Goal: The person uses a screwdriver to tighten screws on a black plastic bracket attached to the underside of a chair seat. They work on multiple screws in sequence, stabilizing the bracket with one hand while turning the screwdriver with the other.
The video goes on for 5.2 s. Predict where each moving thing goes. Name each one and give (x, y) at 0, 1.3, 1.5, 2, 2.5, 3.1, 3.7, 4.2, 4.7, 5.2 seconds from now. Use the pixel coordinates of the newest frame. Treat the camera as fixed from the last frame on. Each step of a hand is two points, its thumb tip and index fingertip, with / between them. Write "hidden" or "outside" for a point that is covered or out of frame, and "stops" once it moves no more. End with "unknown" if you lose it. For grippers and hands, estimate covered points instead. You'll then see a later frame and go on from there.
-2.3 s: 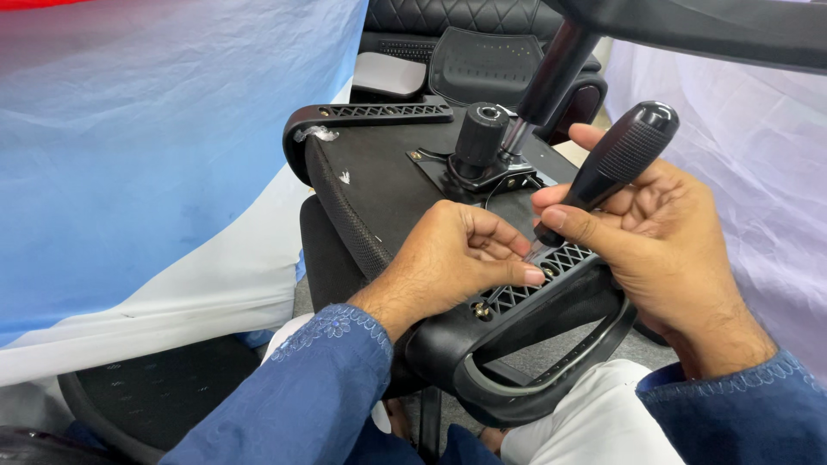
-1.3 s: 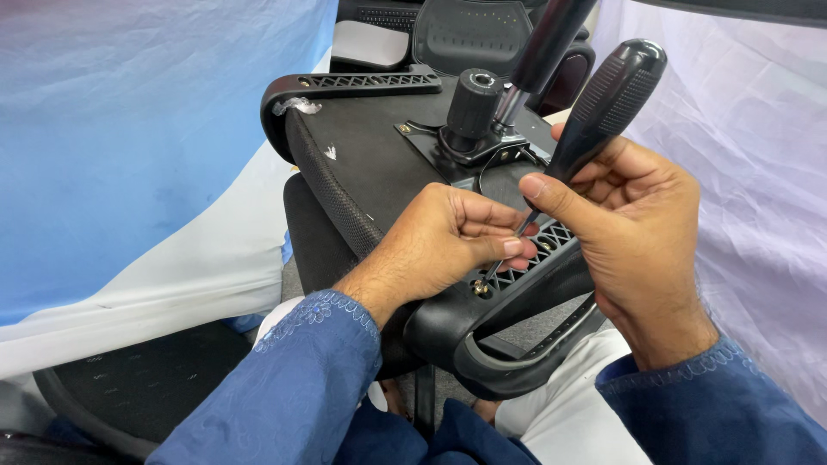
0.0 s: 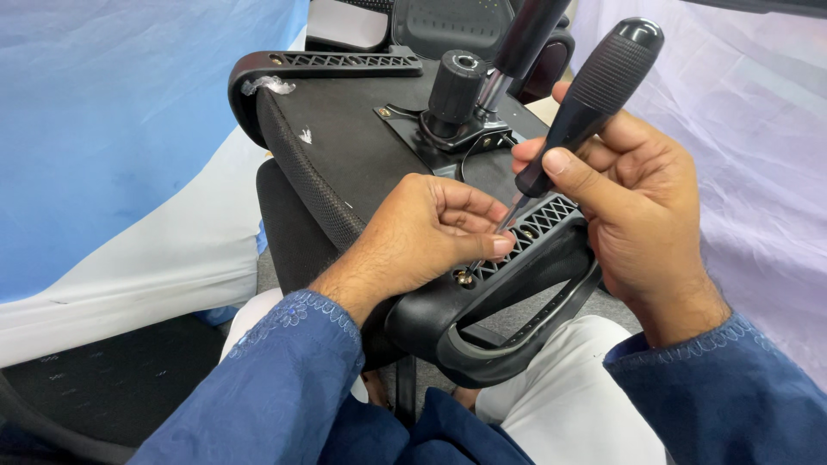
black-handled screwdriver: (563, 138) (539, 126) (545, 131) (559, 137) (546, 132) (566, 144) (557, 137) (545, 133) stops
right hand: (552, 157)/(553, 89) (518, 159)/(523, 99) (517, 149)/(528, 104) (533, 150)/(550, 93) (545, 149)/(539, 91) (534, 159)/(560, 85) (531, 144)/(534, 98) (536, 154)/(537, 94) (534, 151)/(539, 87) (517, 154)/(530, 102)

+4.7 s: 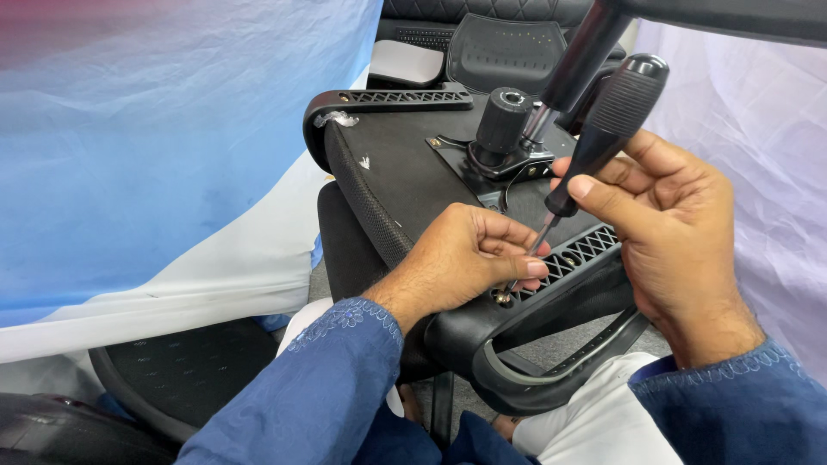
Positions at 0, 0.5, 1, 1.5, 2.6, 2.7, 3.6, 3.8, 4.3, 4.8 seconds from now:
left hand: (536, 264)/(540, 252) (534, 266)/(539, 252) (539, 268)/(551, 253) (539, 278)/(539, 251) (541, 270)/(543, 248) (537, 264)/(548, 246) (536, 274)/(535, 248) (541, 266)/(550, 244) (540, 274)/(544, 257) (540, 283)/(535, 263)
right hand: (580, 182)/(586, 123) (563, 184)/(576, 135) (598, 181)/(579, 123) (584, 186)/(585, 127) (579, 179)/(577, 129) (584, 176)/(581, 128) (579, 183)/(579, 124) (577, 182)/(571, 117) (565, 186)/(575, 153) (590, 183)/(565, 126)

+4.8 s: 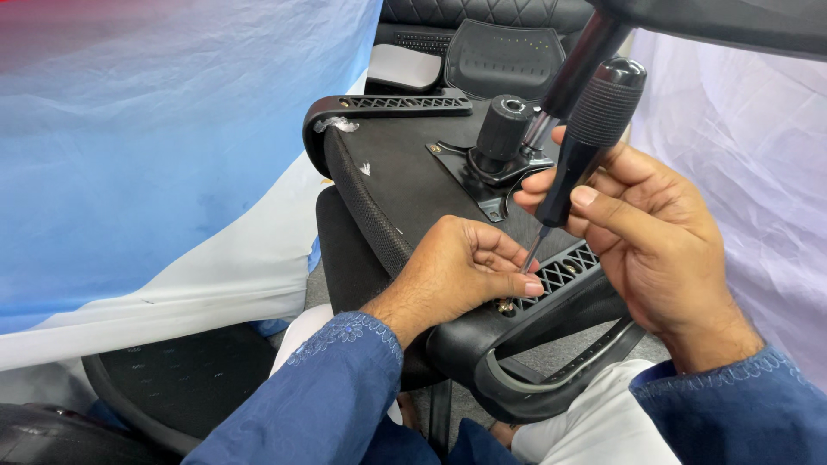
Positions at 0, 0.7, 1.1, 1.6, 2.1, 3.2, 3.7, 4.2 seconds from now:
black-handled screwdriver: (571, 171) (575, 167) (576, 173) (594, 176) (578, 175) stops
left hand: (536, 290)/(531, 270) (536, 285)/(537, 268) (526, 282)/(531, 264) (527, 283)/(529, 264) (527, 272)/(531, 253) (529, 269)/(536, 258) (534, 282)/(529, 265) (529, 278)/(531, 260)
right hand: (585, 192)/(560, 135) (575, 189)/(567, 130) (562, 201)/(570, 131) (570, 189)/(580, 146) (577, 185)/(568, 116) (562, 193)/(561, 144) (554, 199)/(562, 148) (573, 195)/(566, 146)

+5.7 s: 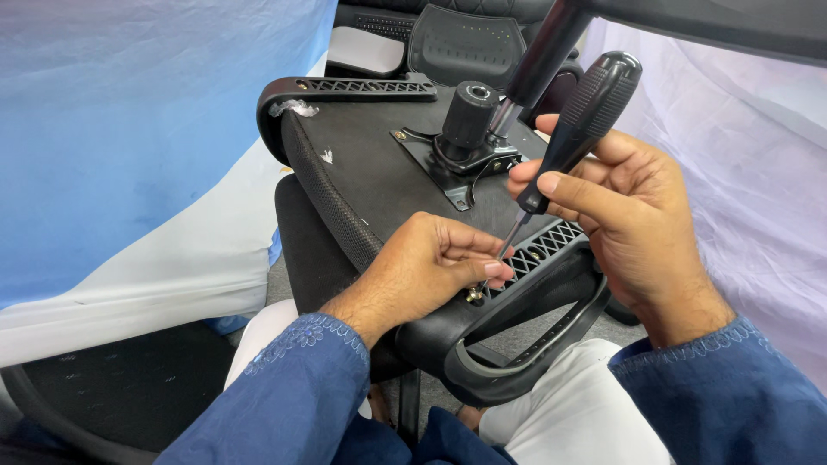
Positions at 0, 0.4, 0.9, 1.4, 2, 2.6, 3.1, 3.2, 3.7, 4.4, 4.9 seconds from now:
black-handled screwdriver: (558, 160) (559, 161) (560, 162) (577, 174) (554, 175) (540, 163) (530, 168) (530, 166) (533, 166) (534, 169) (546, 167)
left hand: (499, 266)/(508, 249) (498, 266)/(505, 252) (500, 271)/(500, 253) (501, 280)/(492, 260) (495, 273)/(498, 254) (489, 269)/(496, 255) (491, 270)/(496, 257) (492, 274)/(496, 259) (492, 282)/(490, 263) (487, 279)/(478, 259) (493, 273)/(490, 254)
right hand: (550, 178)/(540, 125) (535, 175)/(543, 141) (545, 176)/(550, 117) (529, 181)/(544, 139) (529, 188)/(540, 130) (520, 173)/(521, 129) (511, 189)/(516, 161) (518, 186)/(510, 154) (520, 185)/(519, 143) (540, 179)/(531, 112) (542, 167)/(530, 129)

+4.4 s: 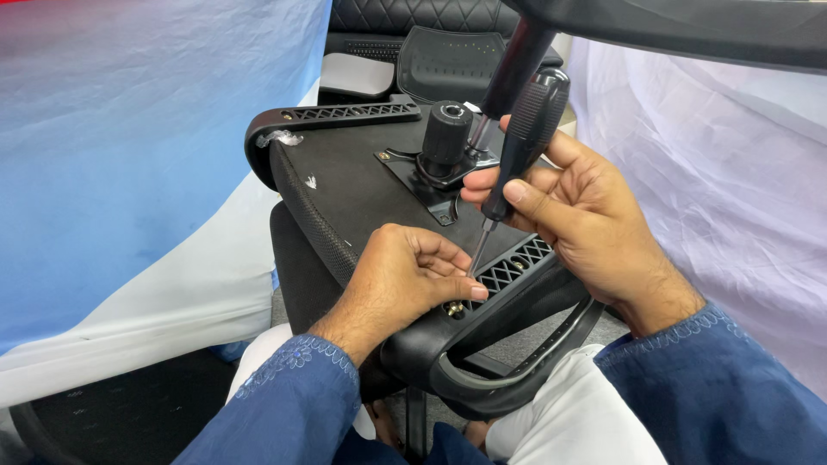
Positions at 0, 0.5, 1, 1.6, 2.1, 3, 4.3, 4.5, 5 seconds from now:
left hand: (474, 287)/(465, 267) (479, 281)/(477, 263) (478, 278)/(479, 261) (473, 283)/(465, 262) (467, 278)/(471, 266) (478, 275)/(476, 257) (478, 278)/(476, 261) (479, 271)/(485, 261) (486, 283)/(481, 262)
right hand: (513, 187)/(502, 123) (513, 176)/(502, 139) (505, 186)/(496, 124) (510, 183)/(506, 109) (527, 183)/(504, 131) (525, 166)/(505, 124) (507, 184)/(499, 122) (518, 173)/(506, 121) (510, 191)/(507, 130)

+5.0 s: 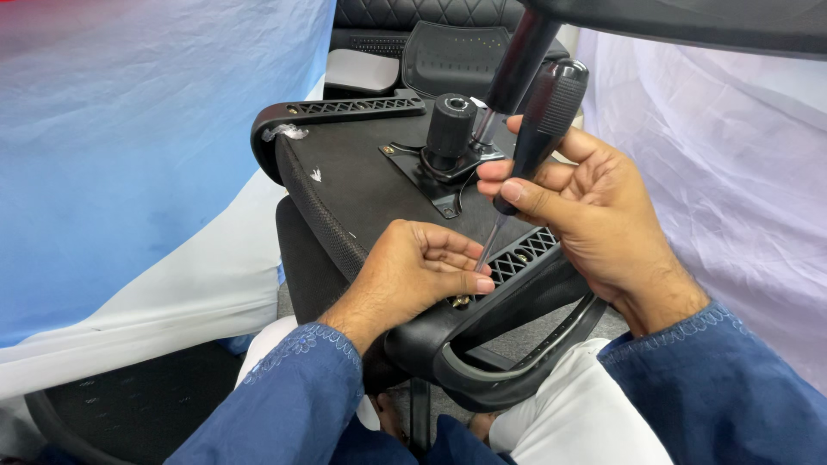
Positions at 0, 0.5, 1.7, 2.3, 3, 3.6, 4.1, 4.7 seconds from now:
black-handled screwdriver: (522, 171) (535, 177) (552, 172) (563, 150) (534, 222) (491, 227) (486, 217) (483, 213)
brass screw: (460, 301) (461, 296) (463, 293) hidden hidden hidden (411, 190) hidden
left hand: (488, 280)/(482, 259) (488, 269)/(496, 258) (482, 268)/(492, 251) (468, 304)/(469, 270) (466, 317)/(476, 306) (453, 241)/(447, 236) (402, 188)/(409, 182) (408, 172)/(416, 165)
right hand: (511, 187)/(509, 126) (510, 195)/(512, 154) (546, 184)/(538, 123) (570, 138)/(566, 89) (543, 183)/(530, 195) (487, 209)/(475, 213) (471, 208)/(482, 185) (468, 200)/(478, 185)

